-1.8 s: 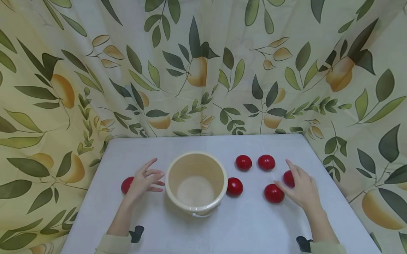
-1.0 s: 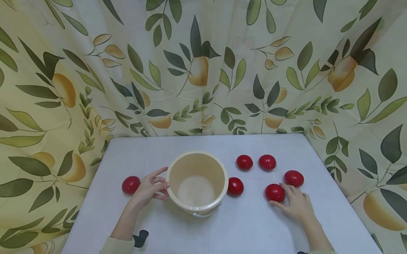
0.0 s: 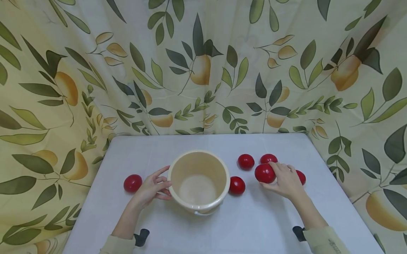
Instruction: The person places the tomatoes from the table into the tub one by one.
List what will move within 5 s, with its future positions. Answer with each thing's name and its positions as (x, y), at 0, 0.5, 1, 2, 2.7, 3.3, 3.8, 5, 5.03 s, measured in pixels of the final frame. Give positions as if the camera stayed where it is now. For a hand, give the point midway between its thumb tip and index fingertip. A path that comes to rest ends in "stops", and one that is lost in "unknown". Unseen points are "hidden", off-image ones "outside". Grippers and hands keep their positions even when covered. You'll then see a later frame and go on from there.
red tomato: (265, 174) (229, 158) (197, 168) (185, 179) (188, 181) (192, 178) stops
right hand: (272, 174) (236, 159) (204, 168) (193, 178) (195, 180) (195, 173) (229, 149) (300, 178) (300, 178)

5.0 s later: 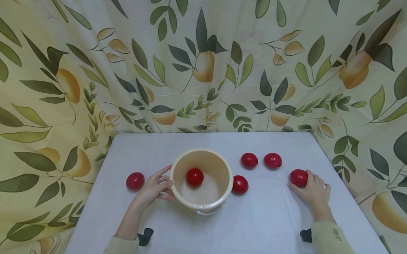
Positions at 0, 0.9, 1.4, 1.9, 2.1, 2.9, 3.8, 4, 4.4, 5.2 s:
red tomato: (299, 178) (296, 171) (275, 149) (231, 148) (210, 157) (186, 179) (187, 188) stops
right hand: (304, 178) (302, 171) (282, 150) (239, 148) (217, 157) (192, 180) (195, 189) (198, 185) (195, 184) (242, 139)

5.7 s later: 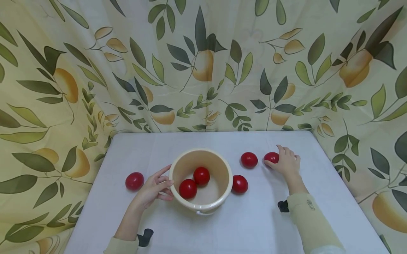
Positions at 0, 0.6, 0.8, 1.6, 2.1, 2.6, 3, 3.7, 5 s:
red tomato: (272, 159) (272, 160) (272, 160) (270, 147) (239, 139) (206, 168) (200, 186) (204, 191) (211, 192)
right hand: (279, 154) (280, 162) (280, 162) (279, 149) (248, 140) (215, 169) (207, 185) (210, 190) (223, 139)

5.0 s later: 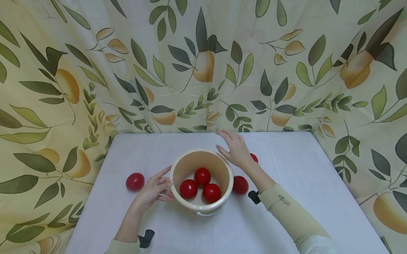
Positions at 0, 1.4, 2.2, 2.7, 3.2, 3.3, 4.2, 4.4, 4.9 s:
red tomato: (254, 158) (248, 160) (243, 141) (210, 154) (191, 170) stops
right hand: (224, 140) (256, 162) (251, 143) (219, 155) (199, 171) (198, 172) (198, 173) (196, 172) (235, 154)

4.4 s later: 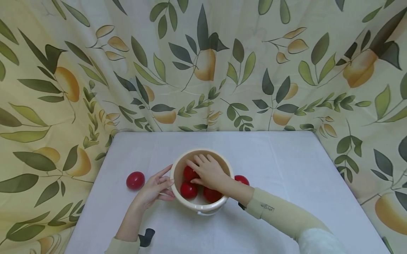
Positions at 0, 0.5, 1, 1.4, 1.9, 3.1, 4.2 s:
red tomato: (242, 181) (242, 181) (242, 181) (240, 185) (240, 185) (210, 166) (197, 195)
right hand: (196, 171) (237, 154) (246, 181) (246, 185) (246, 185) (219, 166) (203, 196)

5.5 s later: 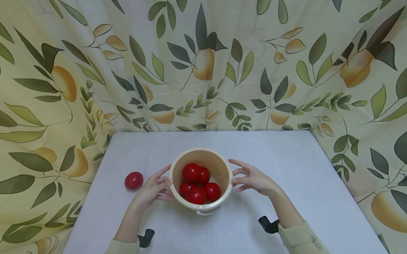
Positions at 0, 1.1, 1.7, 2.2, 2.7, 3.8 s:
red tomato: (134, 181) (134, 181) (135, 181) (136, 179) (162, 155) (215, 174)
left hand: (180, 173) (142, 175) (142, 181) (143, 179) (169, 155) (222, 175)

